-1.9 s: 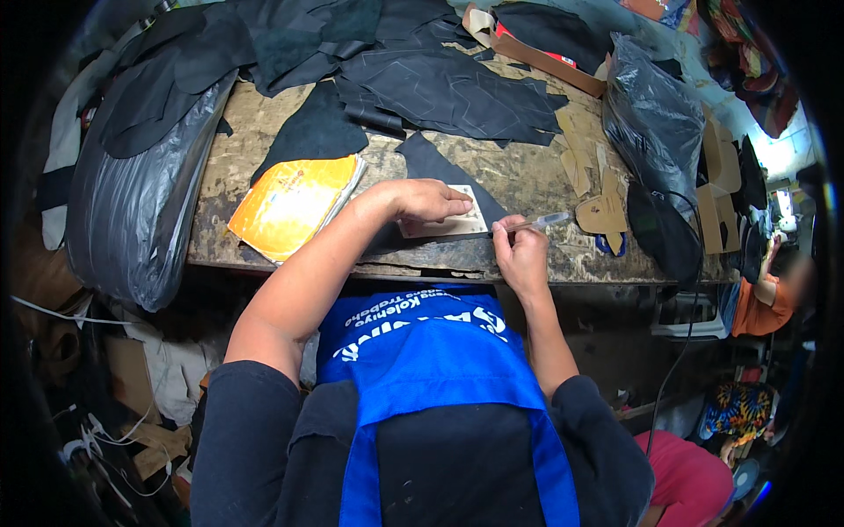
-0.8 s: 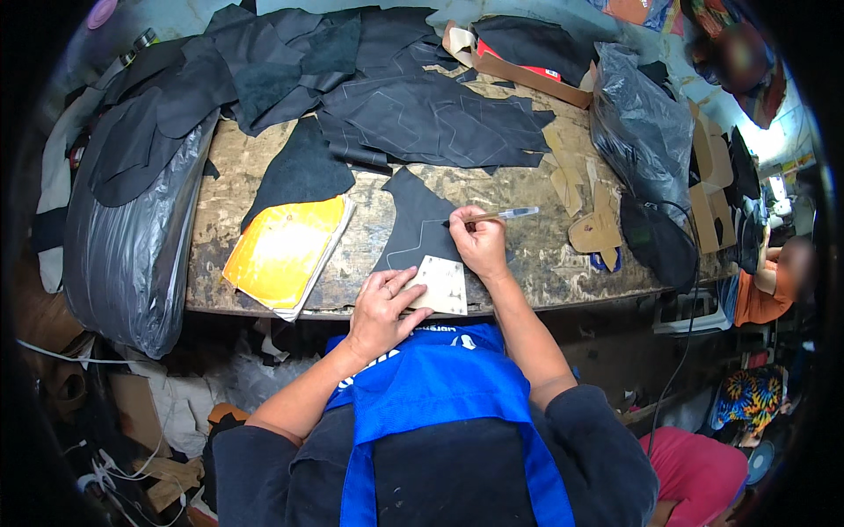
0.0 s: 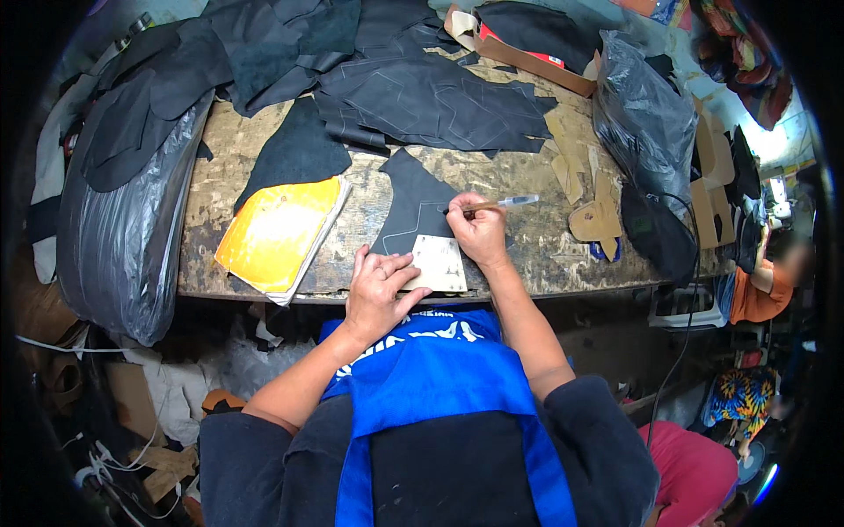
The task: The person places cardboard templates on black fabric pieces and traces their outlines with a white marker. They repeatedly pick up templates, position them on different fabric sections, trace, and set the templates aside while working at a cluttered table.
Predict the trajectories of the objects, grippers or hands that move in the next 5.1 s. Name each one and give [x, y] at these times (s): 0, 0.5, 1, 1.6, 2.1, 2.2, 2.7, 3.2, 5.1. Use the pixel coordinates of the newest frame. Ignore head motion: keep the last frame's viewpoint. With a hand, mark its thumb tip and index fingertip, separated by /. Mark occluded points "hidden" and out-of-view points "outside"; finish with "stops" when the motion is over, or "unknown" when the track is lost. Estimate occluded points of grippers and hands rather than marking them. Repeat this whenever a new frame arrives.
clear marker pen: [496, 203] [492, 260] [441, 283] [483, 172] [378, 48] [375, 52] [416, 156] [514, 278] [544, 259]
L-shaped cardboard template: [437, 266] [429, 259] [419, 256] [465, 116] [399, 124] [371, 113] [381, 112] [456, 225] [514, 211]
rounded triangular black fabric piece: [295, 150] [295, 150] [295, 150] [295, 150] [295, 150] [295, 150] [295, 150] [295, 150] [338, 101]
left hand: [424, 294]/[415, 274] [418, 287]/[408, 268] [411, 287]/[399, 256] [411, 276]/[395, 247] [404, 268]/[385, 240] [404, 267]/[383, 238] [405, 266]/[378, 223] [406, 264]/[389, 233] [236, 89]/[266, 69]
right hand: [452, 207]/[451, 208] [465, 228]/[472, 215] [429, 269]/[437, 237] [486, 146]/[477, 137] [370, 82]/[383, 92] [356, 76]/[372, 90] [416, 123]/[406, 109] [475, 241]/[498, 229] [528, 214]/[538, 213]

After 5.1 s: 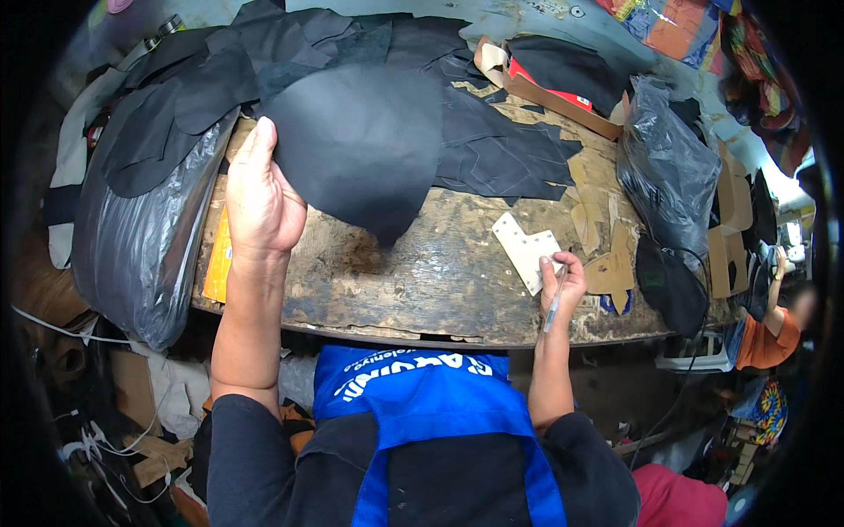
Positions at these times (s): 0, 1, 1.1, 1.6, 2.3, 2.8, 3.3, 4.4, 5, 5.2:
clear marker pen: [554, 303] [512, 254] [536, 231] [409, 244] [437, 206] [451, 206] [494, 227] [528, 256] [488, 241] [466, 281]
L-shaped cardboard template: [529, 253] [412, 263] [414, 263] [440, 251] [405, 265] [407, 262] [424, 255] [424, 258] [415, 285] [419, 287]
rounded triangular black fabric piece: [359, 145] [398, 239] stops
left hand: [256, 121]/[288, 102] [441, 342]/[441, 299] [444, 340]/[441, 295] [448, 343]/[443, 299] [447, 344]/[442, 285] [445, 346]/[441, 282] [431, 311]/[442, 283] [440, 308]/[447, 272] [422, 329]/[428, 306] [406, 301]/[400, 273]
right hand: [543, 257]/[553, 256] [483, 213]/[478, 204] [481, 213]/[475, 202] [377, 275]/[383, 271] [409, 232]/[416, 232] [419, 222]/[426, 221] [458, 234]/[461, 238] [472, 244]/[471, 246] [444, 235]/[444, 235] [437, 253]/[439, 244]

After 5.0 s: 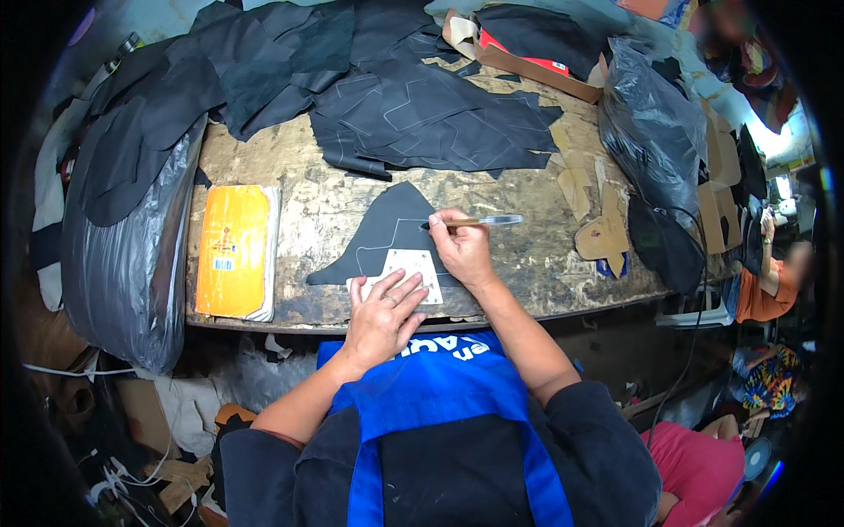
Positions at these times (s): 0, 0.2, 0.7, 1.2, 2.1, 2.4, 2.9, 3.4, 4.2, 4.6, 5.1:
clear marker pen: [477, 221] [459, 265] [517, 332] [587, 203] [572, 200] [572, 198] [569, 199] [553, 192] [486, 187] [437, 199] [477, 137]
L-shaped cardboard template: [407, 275] [412, 278] [464, 308] [604, 169] stops
rounded triangular black fabric piece: [392, 233] [392, 233] [432, 221] [398, 103] stops
large black fabric piece: [152, 112] [152, 112] [152, 112] [152, 112] [155, 112] [146, 96] [139, 134] [73, 107] [352, 229] [348, 235] [329, 196]
left hand: [420, 318]/[424, 294] [401, 292]/[391, 264] [391, 212]/[380, 201] [389, 192]/[345, 141] [170, 123]/[145, 128] [140, 99]/[129, 105] [110, 171]/[93, 202] [56, 113]/[50, 113] [304, 249]/[287, 212] [288, 246]/[281, 212] [233, 201]/[228, 168]
right hand: [431, 220]/[432, 221] [426, 240]/[427, 230] [494, 293]/[513, 280] [592, 186]/[606, 192] [564, 196]/[586, 191] [565, 194]/[586, 191] [564, 194]/[584, 190] [544, 171]/[569, 167] [485, 156]/[497, 147] [421, 177]/[449, 159] [425, 119]/[444, 101]

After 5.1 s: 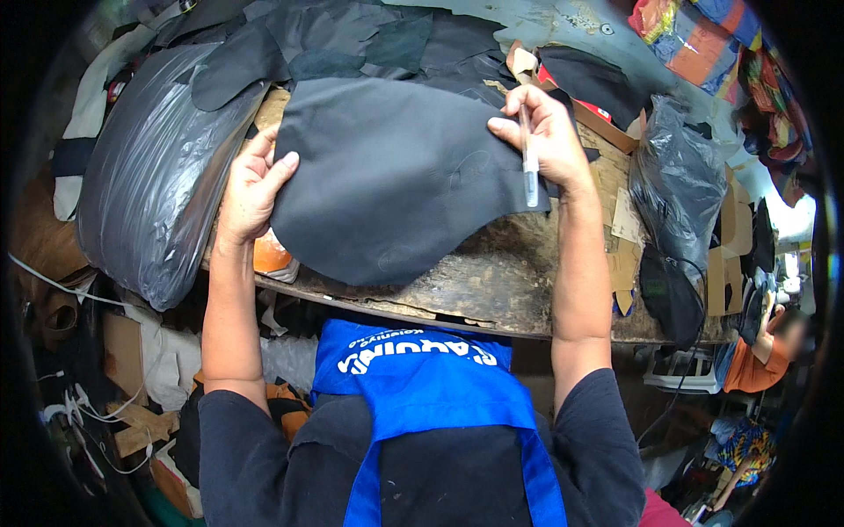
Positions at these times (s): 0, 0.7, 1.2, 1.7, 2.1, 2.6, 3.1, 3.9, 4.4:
clear marker pen: [529, 155] [565, 196] [520, 240] [522, 244] [522, 243] [523, 273] [508, 250] [433, 126] [378, 80]
large black fabric piece: [389, 174] [423, 195] [424, 231] [425, 227] [424, 229] [430, 249] [433, 250] [386, 51] [386, 51]
oblong black fabric piece: [237, 69] [237, 69] [237, 69] [237, 69] [237, 69] [237, 69] [237, 69] [251, 65] [269, 164]
left hand: [294, 155]/[296, 125] [343, 148]/[348, 127] [353, 195]/[354, 179] [355, 190]/[354, 171] [359, 201]/[358, 176] [363, 218]/[363, 198] [375, 208]/[379, 198] [231, 77]/[226, 69] [244, 240]/[239, 188]
right hand: [487, 129]/[507, 118] [520, 165]/[537, 156] [505, 219]/[517, 212] [508, 218]/[520, 213] [509, 220]/[520, 214] [513, 252]/[521, 246] [490, 243]/[514, 207] [387, 95]/[395, 96] [324, 39]/[301, 45]

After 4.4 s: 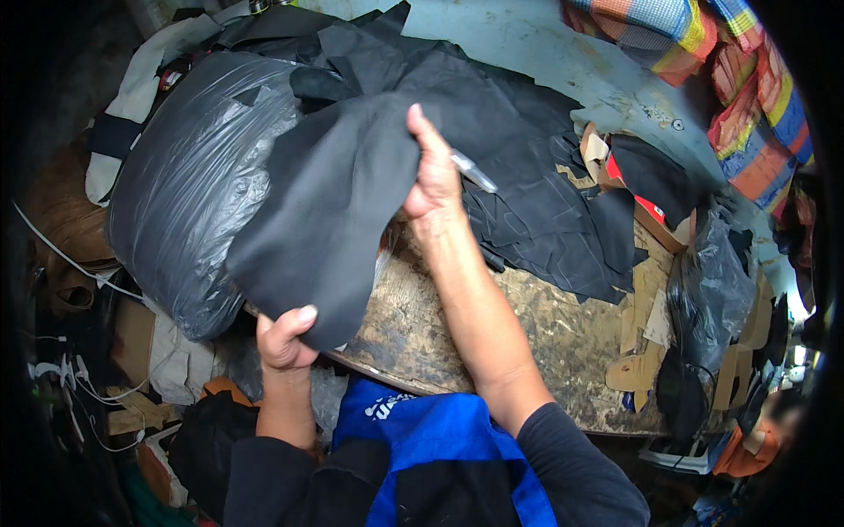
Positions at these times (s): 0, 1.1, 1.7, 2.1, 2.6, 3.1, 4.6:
clear marker pen: [468, 169] [450, 185] [328, 107] [304, 108] [295, 158] [289, 100] [208, 315]
oblong black fabric piece: [327, 211] [388, 80] [388, 80] [388, 80] [388, 80] [388, 80] hidden
large stuffed black plastic bag: [191, 184] [215, 188] [217, 180] [216, 193] [217, 232] [228, 235] [173, 185]
left hand: [308, 318]/[303, 255] [162, 289]/[166, 300] [164, 298]/[178, 293] [181, 326]/[189, 322] [191, 395]/[207, 379] [191, 392]/[210, 382] [98, 306]/[120, 262]
right hand: [419, 108]/[389, 103] [462, 139]/[459, 118] [313, 94]/[346, 79] [286, 102]/[317, 81] [273, 141]/[300, 120] [285, 89]/[300, 53] [188, 302]/[162, 244]

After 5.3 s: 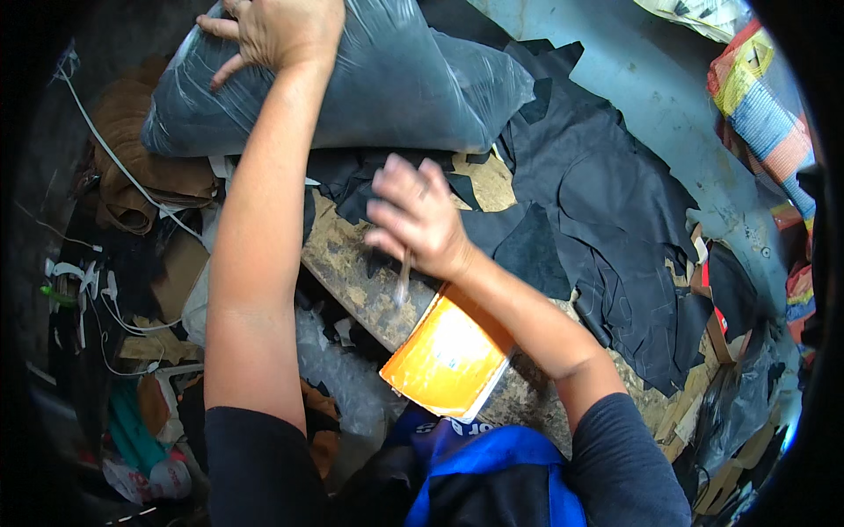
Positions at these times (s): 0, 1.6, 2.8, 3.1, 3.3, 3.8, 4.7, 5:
clear marker pen: [404, 277] [311, 199] [711, 381] [676, 392] [649, 384] [590, 385] [581, 392] [573, 347]
large stuffed black plastic bag: [350, 86] [349, 74] [361, 189] [364, 204] stops
pointed black fabric piece: [363, 184] [409, 165] [633, 378] [592, 384] [551, 391] [599, 179] stops
wavy-edged black fabric piece: [491, 235] [491, 235] [491, 235] [491, 235] [491, 235] [491, 235] [536, 306] [520, 351]
left hand: outside outside [342, 362]/[303, 337] [556, 385]/[559, 336] [540, 368]/[545, 324] [578, 194]/[530, 135] [491, 373]/[517, 370] [481, 429]/[512, 433]
right hand: [370, 228]/[381, 192] [332, 163]/[334, 161] [685, 348]/[667, 303] [640, 366]/[638, 321] [626, 355]/[620, 328] [615, 343]/[620, 336] [597, 347]/[598, 341] [549, 337]/[568, 309]

